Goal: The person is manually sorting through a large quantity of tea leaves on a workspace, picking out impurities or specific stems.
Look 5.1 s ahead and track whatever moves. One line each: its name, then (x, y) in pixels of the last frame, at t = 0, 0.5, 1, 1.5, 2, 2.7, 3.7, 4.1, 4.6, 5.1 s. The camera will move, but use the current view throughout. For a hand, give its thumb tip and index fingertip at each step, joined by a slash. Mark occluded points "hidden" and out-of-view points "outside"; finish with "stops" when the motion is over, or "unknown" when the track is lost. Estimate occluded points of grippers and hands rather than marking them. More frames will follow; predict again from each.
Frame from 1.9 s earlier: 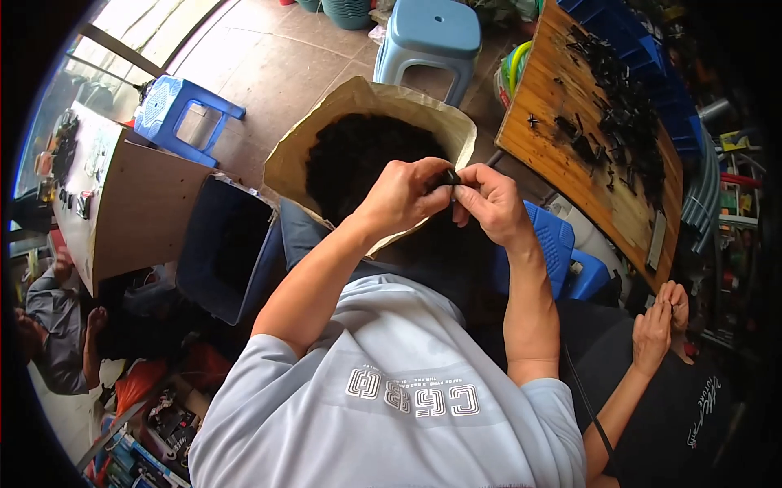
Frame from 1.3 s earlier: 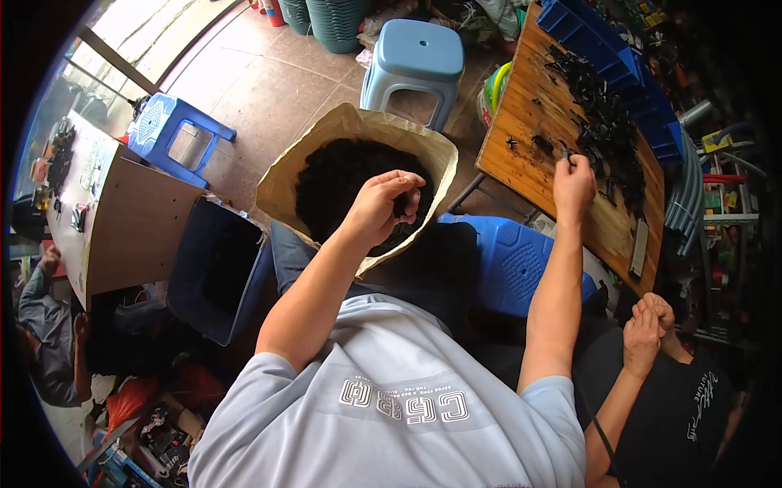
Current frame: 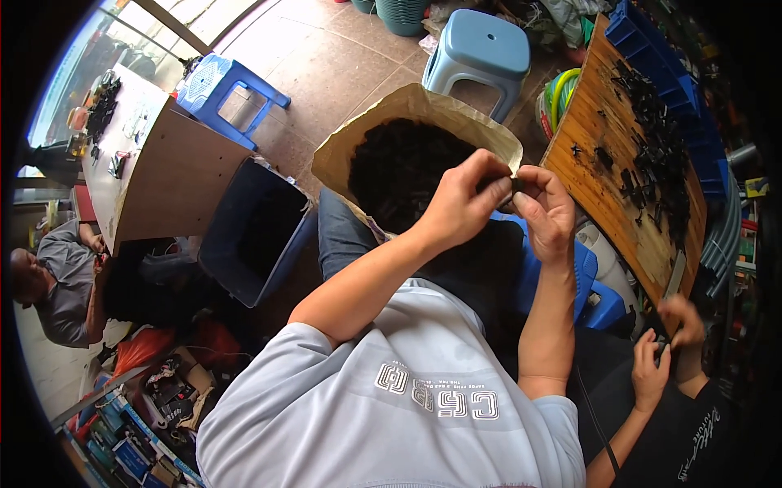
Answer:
small black plastic clip: (514, 184) (505, 192) (450, 180) hidden hidden hidden hidden hidden hidden hidden
small black plastic clip: hidden hidden (601, 153) (525, 169) (515, 173) (477, 154) hidden hidden hidden hidden
small black plastic clip: hidden hidden hidden hidden hidden hidden (505, 173) (506, 184) (509, 192) hidden
left hand: (509, 181)/(508, 180) (506, 206)/(512, 187) (468, 150)/(472, 151) (525, 178)/(521, 170) (510, 167)/(509, 170) (474, 161)/(479, 146) (499, 181)/(501, 166) (504, 188)/(497, 185) (505, 205)/(511, 192) (455, 162)/(456, 152)
right hand: (521, 194)/(521, 178) (516, 202)/(511, 195) (603, 164)/(609, 150) (540, 176)/(534, 162) (525, 182)/(519, 174) (602, 160)/(612, 150) (518, 177)/(510, 167) (516, 187)/(510, 176) (518, 201)/(512, 201) (636, 193)/(644, 200)

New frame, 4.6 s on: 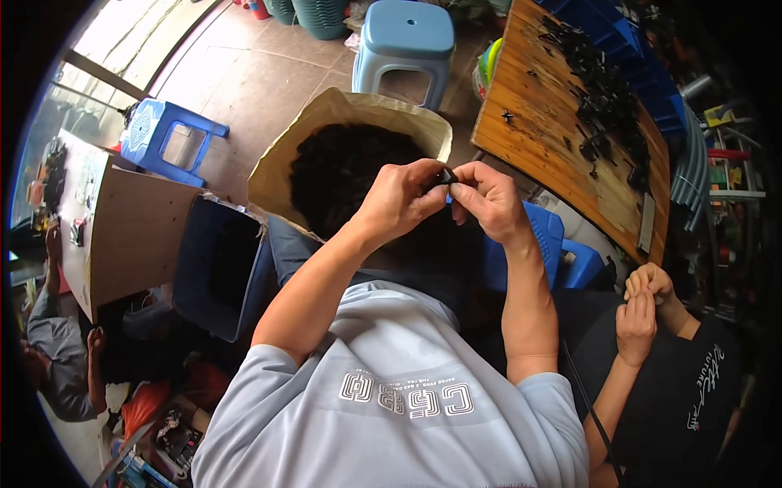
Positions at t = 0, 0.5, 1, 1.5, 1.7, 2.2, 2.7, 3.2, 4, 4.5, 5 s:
small black plastic clip: hidden (597, 147) (470, 173) (451, 173) (449, 179) (443, 184) (452, 177) (395, 187) (389, 195) hidden hidden
small black plastic clip: hidden hidden hidden hidden hidden hidden hidden hidden hidden (460, 130) (457, 155)
bunch of black plastic parts: hidden hidden hidden hidden hidden hidden hidden (568, 103) (554, 129) stops
left hand: (442, 191)/(447, 176) (386, 158)/(386, 148) (469, 192)/(463, 163) (449, 182)/(448, 176) (445, 183)/(438, 184) (434, 180)/(438, 181) (455, 188)/(455, 176) (399, 178)/(405, 174) (399, 170)/(406, 172) (468, 148)/(453, 124) (461, 168)/(455, 149)
right hand: (454, 185)/(449, 185) (588, 147)/(598, 152) (491, 149)/(483, 155) (465, 176)/(454, 166) (460, 180)/(448, 170) (449, 191)/(443, 185) (473, 179)/(470, 168) (563, 114)/(574, 107) (563, 106)/(563, 114) (487, 141)/(488, 141) (475, 157)/(467, 141)

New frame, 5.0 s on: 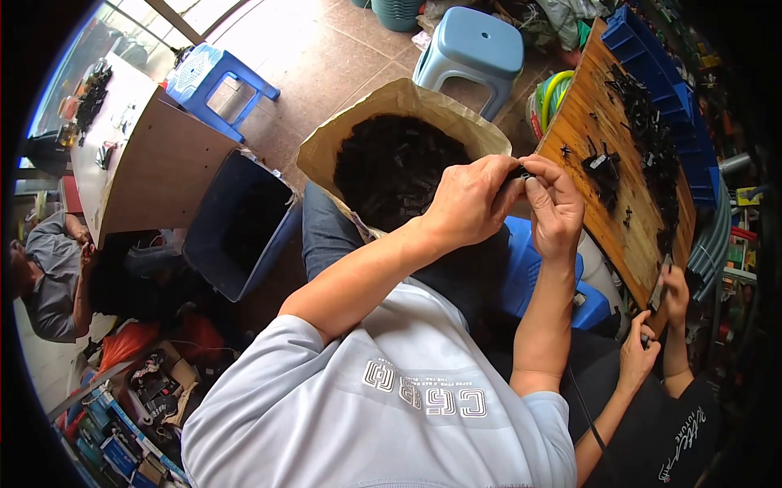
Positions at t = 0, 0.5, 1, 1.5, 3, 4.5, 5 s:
small black plastic clip: (518, 173) (513, 175) (486, 158) (494, 188) hidden hidden hidden
small black plastic clip: hidden hidden hidden hidden (510, 177) (505, 197) (494, 181)
left hand: (519, 186)/(518, 167) (511, 186)/(513, 173) (485, 165)/(492, 149) (492, 197)/(498, 180) (504, 183)/(506, 175) (503, 182)/(510, 191) (491, 189)/(497, 175)
right hand: (534, 180)/(530, 163) (522, 185)/(519, 171) (510, 192)/(515, 172) (503, 197)/(501, 197) (523, 186)/(518, 171) (520, 200)/(514, 199) (531, 179)/(531, 176)

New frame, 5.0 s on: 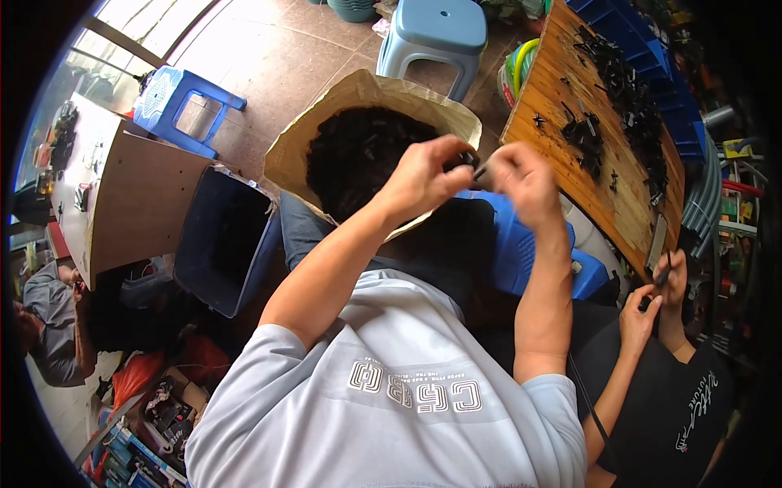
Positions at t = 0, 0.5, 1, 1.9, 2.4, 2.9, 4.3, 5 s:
small black plastic clip: hidden (540, 126) (469, 162) (467, 168) (405, 166) hidden hidden hidden
small black plastic clip: hidden hidden hidden hidden (600, 153) (553, 163) (471, 169) hidden
left hand: (462, 171)/(467, 155) (422, 123)/(428, 124) (478, 174)/(470, 156) (465, 173)/(467, 169) (412, 135)/(416, 142) (473, 167)/(473, 157) (458, 179)/(466, 162) (513, 180)/(504, 156)
right hand: (504, 155)/(504, 151) (547, 136)/(547, 125) (496, 159)/(485, 150) (475, 176)/(471, 171) (614, 70)/(574, 62) (572, 161)/(566, 144) (509, 171)/(507, 163) (531, 170)/(524, 155)

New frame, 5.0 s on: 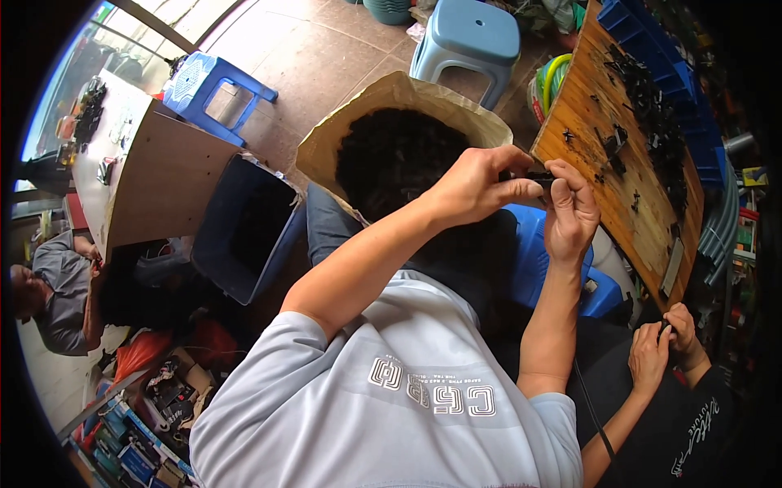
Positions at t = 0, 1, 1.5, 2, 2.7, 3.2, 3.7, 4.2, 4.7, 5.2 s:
small black plastic clip: (538, 177) (510, 180) (505, 185) hidden hidden hidden hidden hidden hidden hidden
small black plastic clip: hidden hidden hidden hidden (535, 172) (524, 174) (519, 177) (518, 182) (454, 172) hidden
small black plastic clip: hidden hidden hidden hidden hidden hidden hidden (609, 142) (622, 135) (517, 155)
left hand: (540, 191)/(532, 167) (506, 186)/(501, 182) (508, 197)/(511, 190) (449, 147)/(459, 138) (535, 184)/(528, 169) (521, 177)/(513, 176) (513, 162)/(518, 175) (518, 193)/(521, 180) (470, 142)/(471, 145) (516, 158)/(512, 148)
right hand: (558, 183)/(552, 168) (521, 183)/(514, 169) (514, 192)/(509, 190) (618, 161)/(631, 149) (561, 178)/(551, 164) (534, 178)/(528, 165) (524, 190)/(520, 178) (528, 190)/(525, 192) (611, 135)/(624, 146) (542, 157)/(536, 140)

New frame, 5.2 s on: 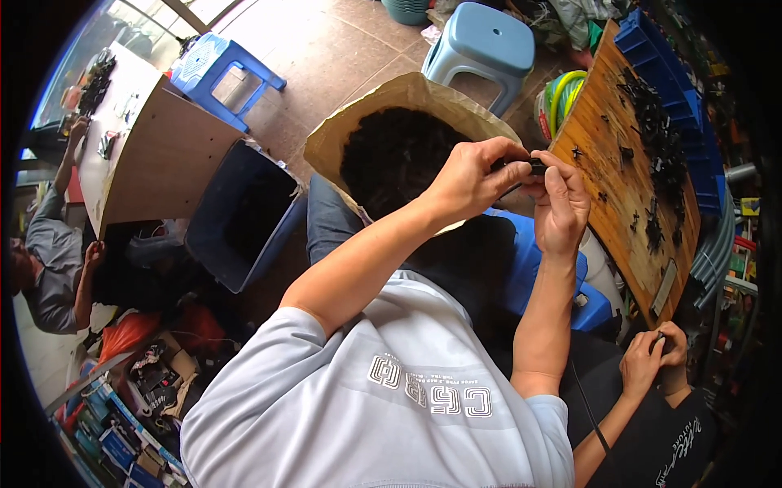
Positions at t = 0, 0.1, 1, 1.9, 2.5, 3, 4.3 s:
small black plastic clip: (532, 167) (521, 165) (512, 179) hidden hidden hidden hidden
small black plastic clip: (626, 154) (626, 154) (626, 154) (599, 157) (511, 170) (519, 178) hidden
left hand: (528, 170)/(524, 160) (518, 169)/(515, 163) (514, 192)/(518, 180) (488, 153)/(481, 150) (505, 173)/(505, 168) (512, 172)/(512, 175) (550, 189)/(548, 174)
right hand: (552, 171)/(548, 154) (541, 171)/(536, 155) (522, 187)/(517, 186) (612, 155)/(605, 145) (524, 175)/(517, 161) (528, 185)/(521, 175) (590, 199)/(587, 180)

